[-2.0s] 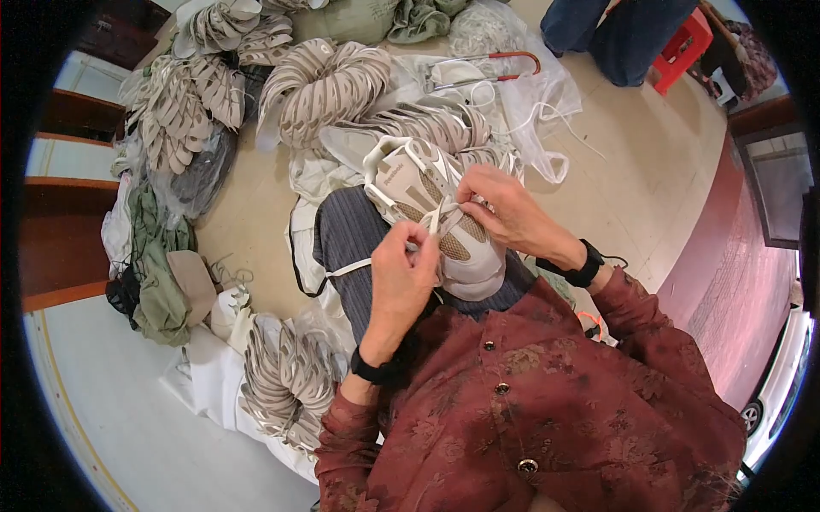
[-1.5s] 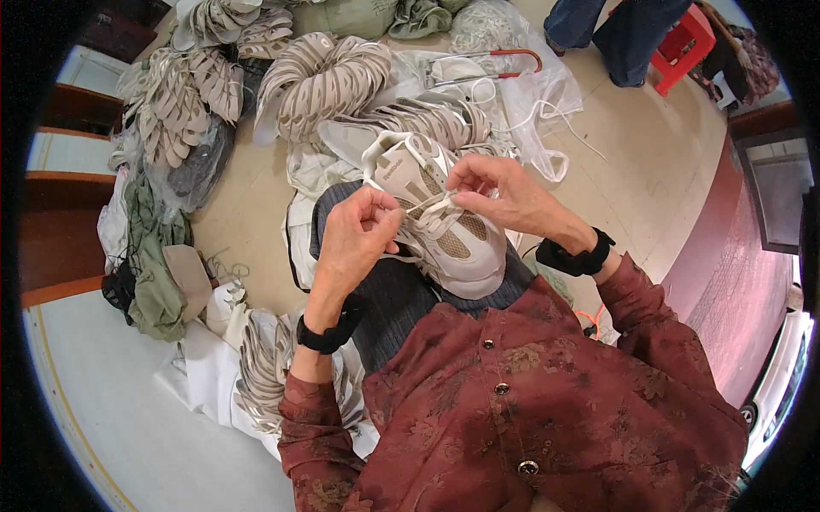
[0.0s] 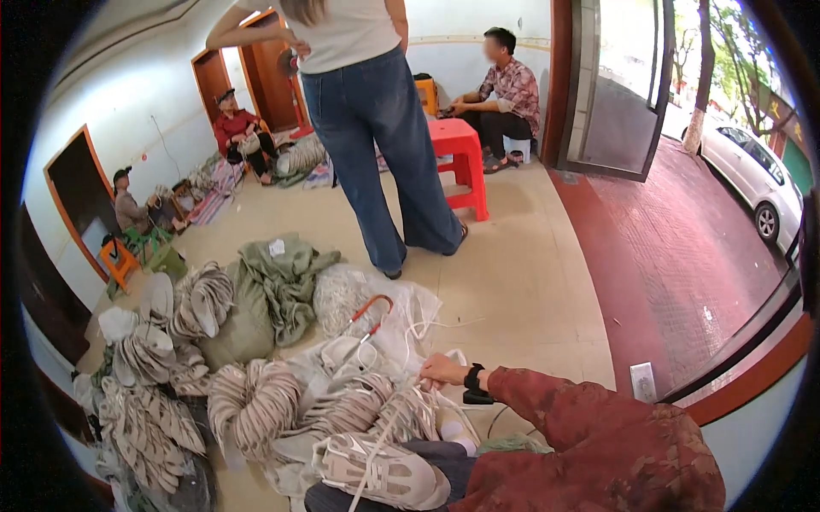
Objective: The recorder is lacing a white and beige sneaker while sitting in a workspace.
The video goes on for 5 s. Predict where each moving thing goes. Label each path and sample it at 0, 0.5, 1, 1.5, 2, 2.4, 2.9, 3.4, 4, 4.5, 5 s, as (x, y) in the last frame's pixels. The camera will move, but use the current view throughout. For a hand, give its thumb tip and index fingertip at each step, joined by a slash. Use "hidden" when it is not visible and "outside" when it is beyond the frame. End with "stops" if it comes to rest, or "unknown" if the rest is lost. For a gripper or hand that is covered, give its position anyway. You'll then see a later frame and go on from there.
white shoelace: (373, 461) (373, 454) (374, 462) (382, 454) (386, 462) (381, 467) (376, 470) (376, 469) (371, 475) stops
left hand: outside (232, 508)/(228, 495) (202, 485)/(201, 470) outside (346, 495)/(358, 494) (363, 495)/(375, 498) (363, 489)/(367, 499) (363, 488)/(368, 499) (362, 487)/(364, 498) (360, 487)/(362, 497) (358, 482)/(361, 497)
right hand: (420, 374)/(421, 381) (466, 315)/(461, 321) (519, 271)/(514, 272) (546, 266)/(536, 261) (584, 261)/(574, 257) (489, 328)/(488, 332) (379, 443)/(386, 445) (376, 444)/(380, 440) (368, 456)/(356, 452) (362, 461)/(364, 458) (358, 459)/(358, 455)

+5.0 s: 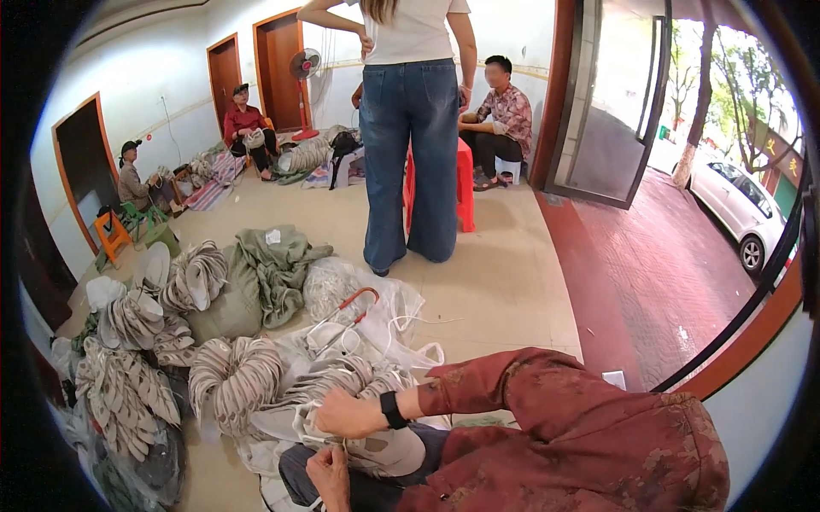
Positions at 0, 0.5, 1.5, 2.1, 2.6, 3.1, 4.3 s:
left hand: (334, 450)/(335, 466) (336, 453)/(341, 460) (328, 422)/(328, 412) (290, 438)/(296, 435) (229, 508)/(234, 503) outside (345, 467)/(326, 457)
right hand: (336, 426)/(337, 423) (334, 436)/(334, 431) (327, 397)/(328, 387) (348, 354)/(351, 351) (368, 416)/(369, 412) (357, 405)/(359, 402) (345, 415)/(344, 412)

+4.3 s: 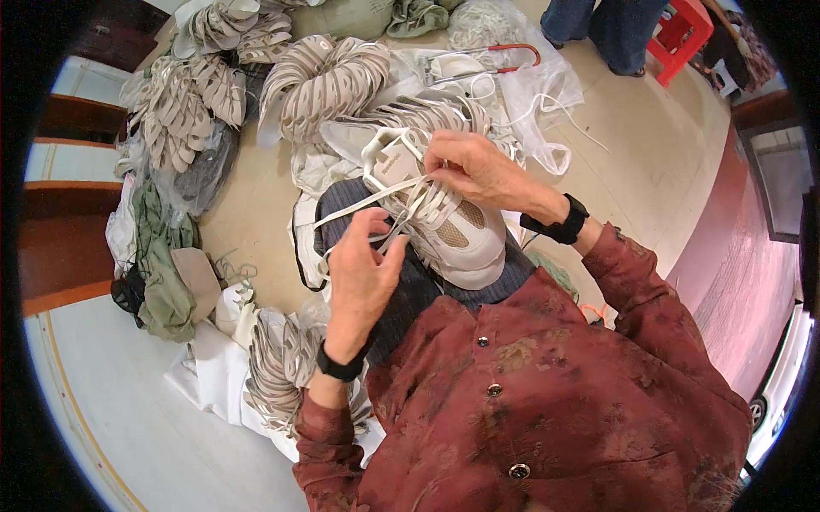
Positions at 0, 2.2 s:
white shoelace: (413, 198) (428, 189)
left hand: (396, 238)/(381, 215) (374, 196)/(371, 179)
right hand: (438, 175)/(439, 170) (606, 22)/(597, 11)

